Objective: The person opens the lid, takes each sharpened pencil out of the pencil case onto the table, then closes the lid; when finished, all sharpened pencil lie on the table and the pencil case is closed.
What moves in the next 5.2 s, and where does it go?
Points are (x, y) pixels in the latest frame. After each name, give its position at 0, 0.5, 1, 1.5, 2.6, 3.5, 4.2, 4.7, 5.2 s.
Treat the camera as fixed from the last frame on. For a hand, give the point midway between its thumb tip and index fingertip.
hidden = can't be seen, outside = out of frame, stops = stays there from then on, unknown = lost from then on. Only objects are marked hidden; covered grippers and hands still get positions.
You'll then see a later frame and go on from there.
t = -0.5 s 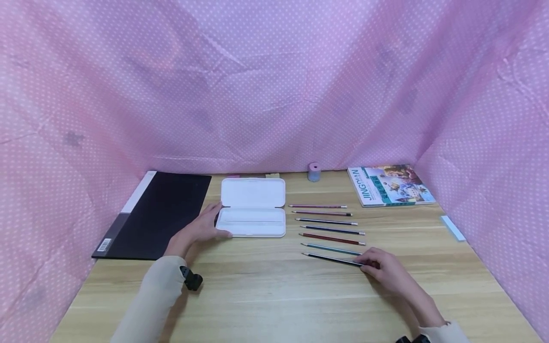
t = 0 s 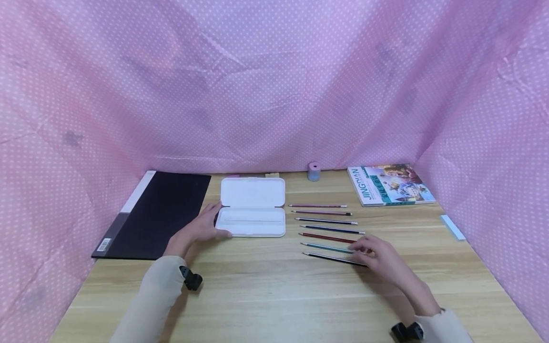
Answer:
dark blue striped pencil: (251, 221) (251, 221) (251, 221) (252, 222) (320, 242) (339, 273) stops
right hand: (350, 255) (280, 223) (257, 219) (259, 220) (328, 246) (352, 280) (343, 262) (297, 205) (279, 184)

